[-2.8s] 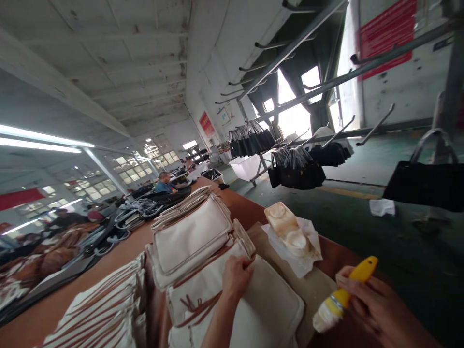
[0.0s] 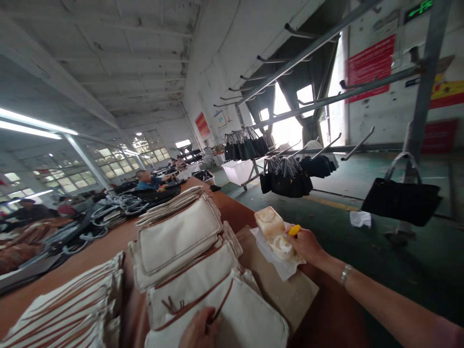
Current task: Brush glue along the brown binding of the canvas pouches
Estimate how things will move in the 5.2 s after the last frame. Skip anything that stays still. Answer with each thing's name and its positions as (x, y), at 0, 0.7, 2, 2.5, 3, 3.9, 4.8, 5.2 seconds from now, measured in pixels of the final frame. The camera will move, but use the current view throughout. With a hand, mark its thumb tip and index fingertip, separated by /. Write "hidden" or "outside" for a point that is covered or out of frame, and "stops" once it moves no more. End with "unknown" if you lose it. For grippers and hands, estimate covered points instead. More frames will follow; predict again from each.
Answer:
yellow-handled glue brush: (291, 233) (297, 255) (304, 277) (310, 286) (315, 293) (289, 275) (304, 295) (309, 310)
cream canvas pouch with brown binding: (245, 321) (251, 340) outside hidden outside hidden hidden hidden
cream canvas pouch with brown binding: (181, 327) (181, 327) (181, 327) (181, 327) outside (225, 343) outside (237, 346)
left hand: (216, 319)/(217, 316) (245, 309)/(249, 305) outside outside (175, 325)/(177, 327) (245, 326)/(249, 322) outside unknown
right hand: (284, 233)/(284, 236) (292, 256)/(290, 257) (298, 270)/(302, 276) unknown

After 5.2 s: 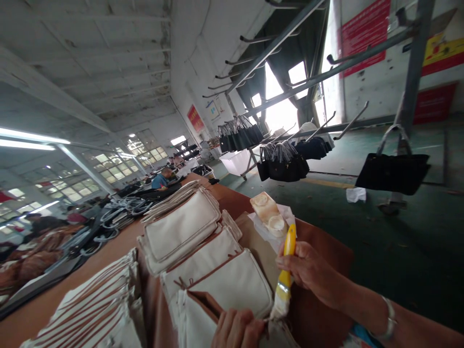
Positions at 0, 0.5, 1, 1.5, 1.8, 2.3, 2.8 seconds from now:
yellow-handled glue brush: (286, 271) (295, 267) (368, 216) (350, 220) (329, 233) (327, 233) hidden
cream canvas pouch with brown binding: (232, 305) (241, 285) (252, 262) (250, 311) (256, 304) (260, 305) (253, 323)
right hand: (276, 260)/(281, 263) (289, 252)/(292, 258) (366, 206)/(375, 218) (349, 210)/(356, 220) (328, 223)/(332, 232) (325, 224)/(329, 232) unknown

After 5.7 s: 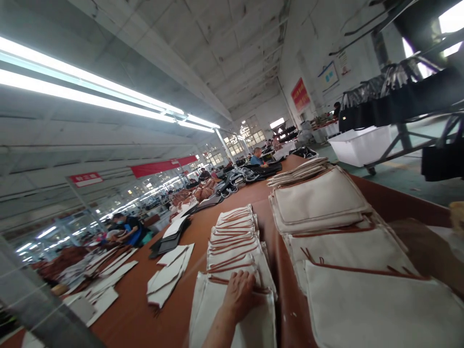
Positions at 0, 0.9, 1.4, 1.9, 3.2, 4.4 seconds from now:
cream canvas pouch with brown binding: (232, 317) (253, 251) hidden hidden hidden hidden
cream canvas pouch with brown binding: (377, 311) (377, 311) (408, 288) (424, 291) outside outside
left hand: (262, 302)/(255, 287) (339, 262)/(339, 261) (381, 264)/(384, 261) (400, 277)/(399, 277) outside outside

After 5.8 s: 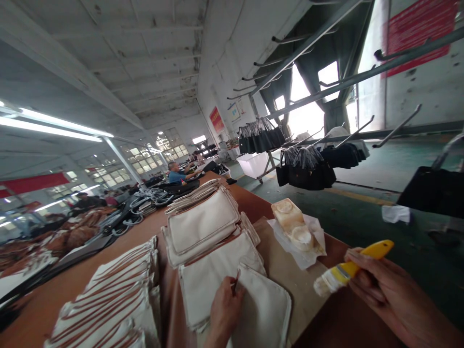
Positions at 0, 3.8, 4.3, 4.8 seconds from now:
cream canvas pouch with brown binding: (257, 311) outside hidden hidden
cream canvas pouch with brown binding: (212, 276) (212, 276) (232, 273) (242, 284)
left hand: (240, 290)/(238, 286) (146, 319)/(149, 322) (233, 246)/(232, 245) (254, 267)/(255, 264)

